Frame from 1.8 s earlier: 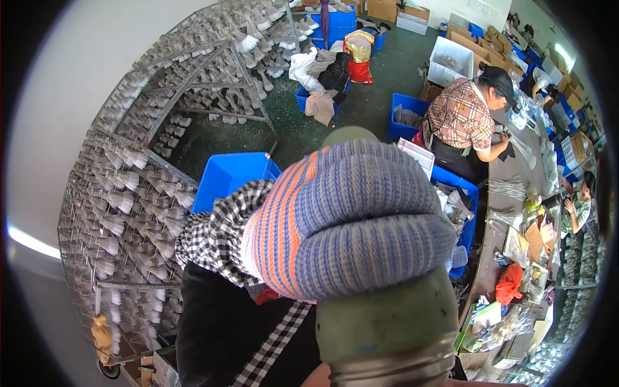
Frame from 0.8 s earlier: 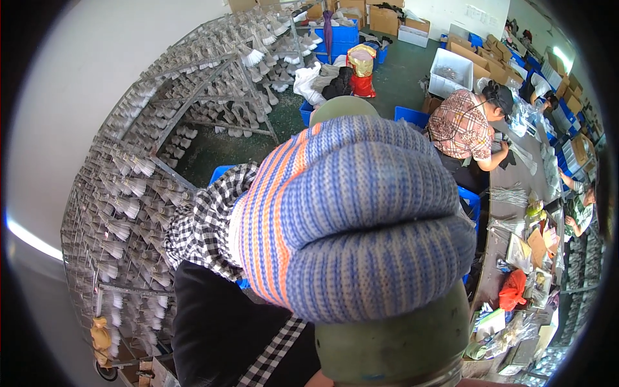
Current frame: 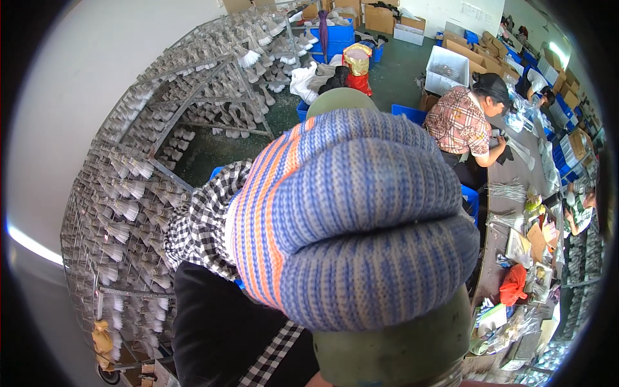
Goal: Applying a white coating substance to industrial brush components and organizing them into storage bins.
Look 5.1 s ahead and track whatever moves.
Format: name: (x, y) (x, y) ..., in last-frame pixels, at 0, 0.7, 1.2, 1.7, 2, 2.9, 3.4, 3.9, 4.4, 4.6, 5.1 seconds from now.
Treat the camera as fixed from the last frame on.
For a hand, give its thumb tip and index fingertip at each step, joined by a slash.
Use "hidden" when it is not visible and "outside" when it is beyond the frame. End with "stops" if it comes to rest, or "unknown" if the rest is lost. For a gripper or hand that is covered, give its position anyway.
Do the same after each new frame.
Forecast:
green thermos flask: (389, 335) (379, 348) (216, 284) (323, 251) (359, 269) (473, 286) (498, 262) (509, 237) (509, 242) (507, 242) (507, 246)
green thermos lid: hidden hidden hidden (377, 238) (406, 269) (522, 280) (515, 259) (518, 235) (517, 241) stops
crumpled white rag: hidden hidden hidden hidden hidden hidden (491, 278) (441, 312) (428, 309) (431, 310) (456, 306)
left hand: (388, 304)/(381, 277) (351, 313)/(349, 285) (317, 280)/(313, 255) (335, 267)/(328, 241) (351, 282)/(357, 258) (443, 306)/(455, 300) (474, 281)/(485, 274) (499, 249)/(503, 245) (499, 256)/(503, 243) (490, 252)/(499, 239) (426, 236)/(432, 234)
right hand: (417, 256)/(435, 233) (413, 254)/(432, 230) (408, 245)/(421, 219) (372, 266)/(383, 228) (372, 286)/(374, 259) (468, 307)/(471, 292) (490, 272)/(512, 281) (456, 325)/(453, 312) (437, 331)/(437, 318) (440, 331)/(440, 318) (467, 322)/(466, 309)

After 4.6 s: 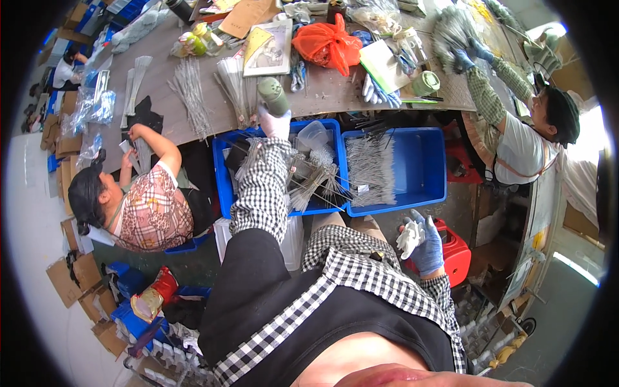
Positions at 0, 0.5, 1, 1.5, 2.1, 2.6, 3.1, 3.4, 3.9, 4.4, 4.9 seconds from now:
crumpled white rag: (410, 237) (405, 213) (434, 236) (476, 264) (479, 297) (516, 254) (542, 243) (528, 274) (512, 287) stops
paint-stained plastic bottle: hidden hidden hidden hidden hidden (542, 236) (542, 236) (542, 236) (538, 246) (519, 272) (526, 271)
left hand: (291, 110)/(267, 100) (305, 215)/(299, 206) (322, 213)/(322, 205) (422, 211)/(420, 204) (463, 209)/(463, 205) (490, 198)/(489, 196) (526, 209)/(525, 208) (534, 226)/(531, 216) (537, 239)/(533, 239) (514, 273)/(513, 262) (522, 272)/(518, 263)
right hand: (432, 216)/(415, 212) (426, 192)/(405, 186) (451, 224)/(440, 218) (486, 266)/(483, 256) (483, 304)/(484, 296) (519, 257)/(519, 252) (542, 251)/(543, 246) (528, 274)/(528, 276) (513, 288)/(511, 288) (513, 291)/(512, 290) (517, 291)/(515, 290)

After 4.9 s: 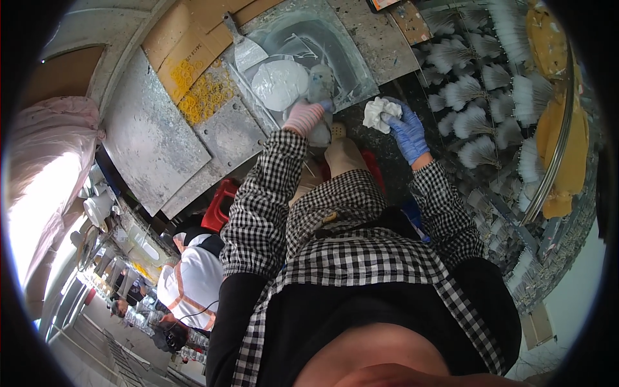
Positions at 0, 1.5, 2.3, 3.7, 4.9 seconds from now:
crumpled white rag: (381, 113) (339, 93) (306, 10) (286, 43) (321, 61)
paint-stained plastic bottle: (320, 100) (292, 152) (292, 154) (288, 169) (287, 175)
left hand: (329, 105)/(314, 106) (313, 165)/(296, 146) (312, 167)/(293, 148) (309, 176)/(293, 159) (309, 183)/(291, 165)
right hand: (384, 114)/(384, 100) (348, 99)/(334, 87) (312, 19)/(307, 16) (295, 44)/(291, 40) (323, 67)/(316, 63)

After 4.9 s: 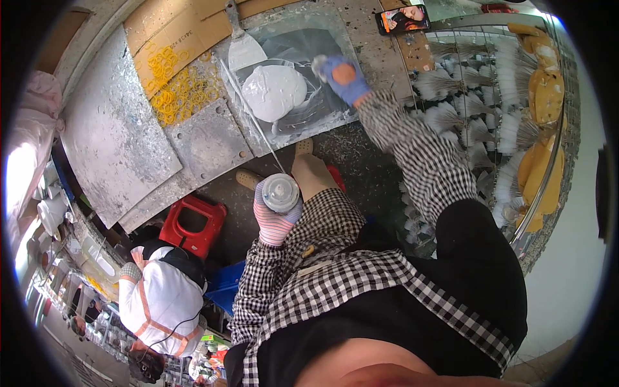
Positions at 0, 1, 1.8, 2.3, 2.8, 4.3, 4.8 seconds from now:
crumpled white rag: (321, 67) (340, 105) (335, 71) (331, 98) (312, 114) (361, 111) (281, 131)
paint-stained plastic bottle: (280, 193) (282, 197) (268, 198) (263, 201) (262, 206) (241, 180) (199, 245)
left hand: (302, 204)/(281, 181) (300, 205)/(283, 185) (295, 203)/(272, 184) (260, 203)/(265, 188) (287, 210)/(266, 191) (242, 182)/(240, 170) (217, 244)/(189, 235)
right hand: (322, 73)/(314, 68) (348, 113)/(344, 107) (339, 78)/(334, 70) (338, 106)/(331, 100) (319, 120)/(310, 116) (371, 113)/(367, 102) (290, 129)/(278, 117)

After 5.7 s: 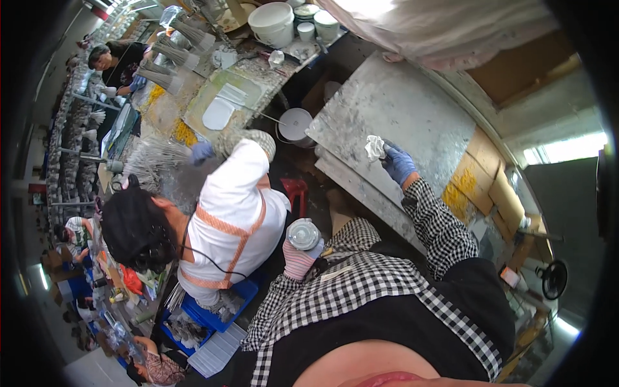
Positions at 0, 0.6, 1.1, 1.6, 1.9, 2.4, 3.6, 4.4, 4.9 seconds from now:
crumpled white rag: (374, 147) (289, 69) (281, 58) (281, 57) (281, 57) (281, 57) hidden hidden hidden
paint-stained plastic bottle: (304, 236) (322, 179) (319, 175) (284, 120) (250, 82) (239, 56) hidden hidden hidden
left hand: (324, 244)/(309, 222) (334, 179)/(322, 165) (331, 173)/(317, 163) (307, 119)/(285, 108) (274, 81)/(253, 83) (259, 55)/(238, 58) (299, 317)/(292, 314) outside/(332, 384) outside
right hand: (386, 144)/(380, 139) (294, 64)/(293, 62) (285, 50)/(280, 48) (334, 112)/(339, 109) (350, 130)/(357, 129) (351, 131)/(359, 132) (266, 156)/(267, 150) (237, 322)/(234, 314) (218, 351)/(216, 346)

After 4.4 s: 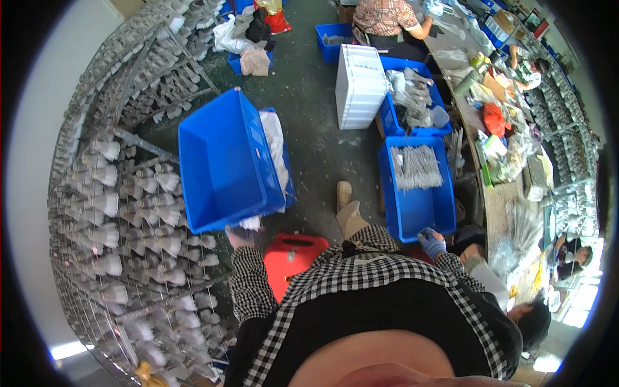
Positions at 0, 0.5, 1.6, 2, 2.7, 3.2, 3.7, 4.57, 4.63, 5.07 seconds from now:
empty blue plastic bin: (228, 162) (215, 145) outside outside outside outside outside outside outside outside
left hand: (231, 222)/(239, 214) (192, 201)/(203, 199) outside outside outside outside outside outside outside outside
right hand: (419, 235)/(423, 234) (383, 129)/(386, 129) (320, 34)/(323, 36) (316, 11)/(318, 13) (314, 13)/(317, 17) (325, 2)/(328, 5) outside outside outside outside

